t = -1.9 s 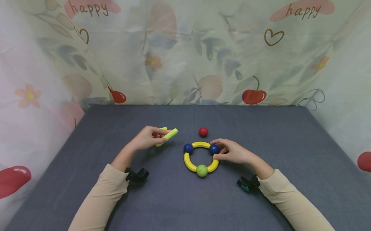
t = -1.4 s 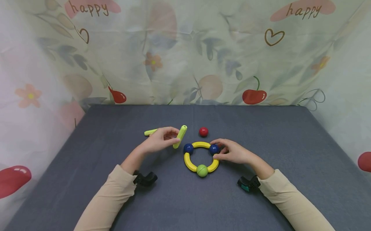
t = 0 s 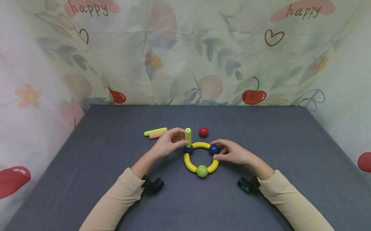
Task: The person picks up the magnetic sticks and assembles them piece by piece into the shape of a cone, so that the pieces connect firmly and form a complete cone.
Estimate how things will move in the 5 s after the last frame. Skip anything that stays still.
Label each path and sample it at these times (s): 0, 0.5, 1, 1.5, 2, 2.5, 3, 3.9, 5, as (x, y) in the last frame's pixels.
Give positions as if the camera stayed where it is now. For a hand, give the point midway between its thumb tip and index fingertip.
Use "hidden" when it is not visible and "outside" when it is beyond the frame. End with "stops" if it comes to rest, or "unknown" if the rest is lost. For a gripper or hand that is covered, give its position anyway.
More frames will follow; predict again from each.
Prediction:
lime green magnetic stick: (188, 137) (188, 137) (189, 137) (192, 134) (198, 131) (202, 129) stops
salmon pink magnetic stick: (157, 135) (157, 135) (157, 135) (157, 135) (161, 135) (164, 134) (163, 135) (166, 137) (179, 142)
left hand: (188, 138) (189, 138) (189, 138) (183, 135) (171, 130) (165, 130) (163, 134) (165, 135) (180, 141)
right hand: (211, 150) (210, 150) (211, 150) (213, 154) (213, 157) (212, 159) unknown

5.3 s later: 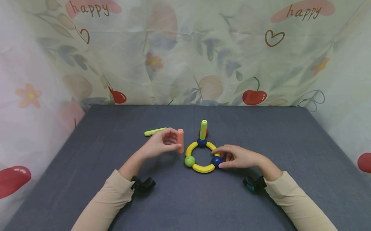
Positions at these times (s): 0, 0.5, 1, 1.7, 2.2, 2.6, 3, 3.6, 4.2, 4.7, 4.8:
lime green magnetic stick: (203, 130) (204, 130) (204, 130) (204, 130) (208, 131) (210, 132) (210, 132) (219, 135) (221, 136) stops
salmon pink magnetic stick: (180, 141) (185, 145) (187, 148) (188, 149) (188, 146) (188, 144) (188, 144) (191, 136) (193, 134) stops
left hand: (181, 140) (186, 144) (187, 147) (188, 147) (188, 145) (188, 144) (188, 144) (169, 130) (161, 128) (158, 133) (158, 133)

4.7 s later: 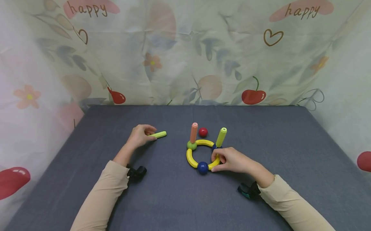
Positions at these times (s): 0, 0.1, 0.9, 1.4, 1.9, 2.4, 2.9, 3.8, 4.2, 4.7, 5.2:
yellow magnetic ring with blue and green balls: (203, 156) (203, 156) (204, 156) (203, 156) (202, 155) (201, 155) (200, 155) (200, 155) (200, 155) (198, 156) (195, 158)
lime green magnetic stick: (221, 137) (221, 137) (221, 137) (221, 138) (220, 139) (220, 140) (219, 140) (218, 139) (218, 139) (216, 138) (212, 138)
salmon pink magnetic stick: (194, 133) (194, 133) (194, 133) (194, 133) (194, 131) (194, 130) (194, 130) (193, 130) (192, 130) (189, 133) (185, 136)
lime green magnetic stick: (157, 135) (157, 135) (167, 141) (175, 144) (182, 146) (189, 150) (193, 154) (196, 156) (196, 156) (197, 158) (196, 161)
left hand: (157, 133) (157, 133) (168, 138) (177, 142) (183, 144) (189, 149) (193, 154) (195, 155) (195, 156) (184, 144) (185, 145)

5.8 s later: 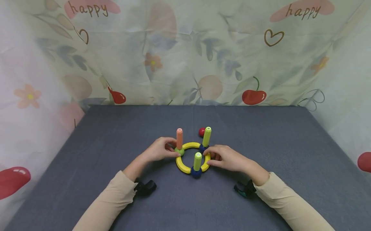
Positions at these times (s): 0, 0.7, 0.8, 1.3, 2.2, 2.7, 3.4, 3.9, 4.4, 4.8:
yellow magnetic ring with blue and green balls: (193, 158) (183, 154) (180, 153) (174, 149) (174, 149) (177, 149) (187, 153) (192, 154) stops
lime green magnetic stick: (206, 137) (195, 132) (192, 131) (184, 126) (185, 126) (188, 128) (199, 131) (205, 134) stops
salmon pink magnetic stick: (179, 139) (168, 135) (165, 133) (159, 131) (159, 131) (162, 132) (172, 134) (178, 135) stops
lime green magnetic stick: (197, 162) (185, 156) (182, 154) (176, 150) (176, 150) (179, 151) (190, 155) (195, 156) stops
red magnetic ball: (202, 132) (202, 132) (202, 132) (202, 132) (204, 132) (207, 129) (210, 120) (208, 120) (208, 121) (205, 122)
left hand: (181, 149) (170, 145) (168, 145) (161, 141) (161, 141) (164, 142) (174, 144) (178, 145) (180, 144) (181, 135)
right hand: (205, 158) (210, 145) (211, 141) (207, 130) (201, 131) (204, 127) (208, 119) (206, 120) (204, 121) (203, 122)

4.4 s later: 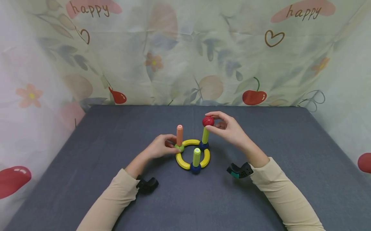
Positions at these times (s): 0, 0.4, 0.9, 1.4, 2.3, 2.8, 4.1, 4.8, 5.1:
yellow magnetic ring with blue and green balls: (193, 155) (193, 155) (193, 155) (193, 155) (194, 156) (194, 156) (194, 157) (198, 149) (198, 147)
salmon pink magnetic stick: (179, 135) (179, 135) (183, 137) (186, 138) (187, 138) (187, 138) (187, 140) (194, 131) (194, 129)
lime green magnetic stick: (197, 157) (196, 157) (196, 157) (196, 157) (198, 158) (197, 152) (196, 152) (196, 143) (195, 141)
red magnetic ball: (208, 121) (206, 122) (201, 124) (196, 128) (194, 129) (194, 129) (196, 132) (200, 125) (201, 124)
left hand: (181, 144) (181, 135) (186, 136) (188, 137) (188, 138) (187, 139) (186, 142) (187, 142) (192, 150)
right hand: (205, 121) (203, 122) (198, 125) (195, 127) (194, 136) (193, 133) (193, 135) (197, 126) (197, 125)

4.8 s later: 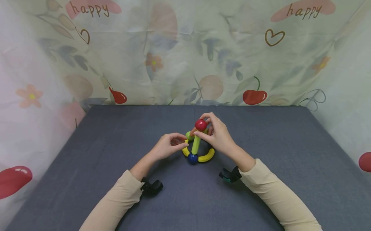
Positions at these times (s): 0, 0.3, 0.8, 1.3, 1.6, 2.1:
yellow magnetic ring with blue and green balls: (198, 148) (198, 147) (198, 145) (198, 142) (198, 140) (198, 138)
lime green magnetic stick: (196, 143) (195, 141) (194, 139) (191, 134) (191, 131) (191, 129)
red magnetic ball: (201, 124) (201, 124) (200, 122) (199, 119) (199, 116) (199, 115)
left hand: (188, 142) (192, 149) (190, 149) (187, 143) (187, 140) (187, 138)
right hand: (198, 126) (198, 125) (202, 132) (207, 138) stops

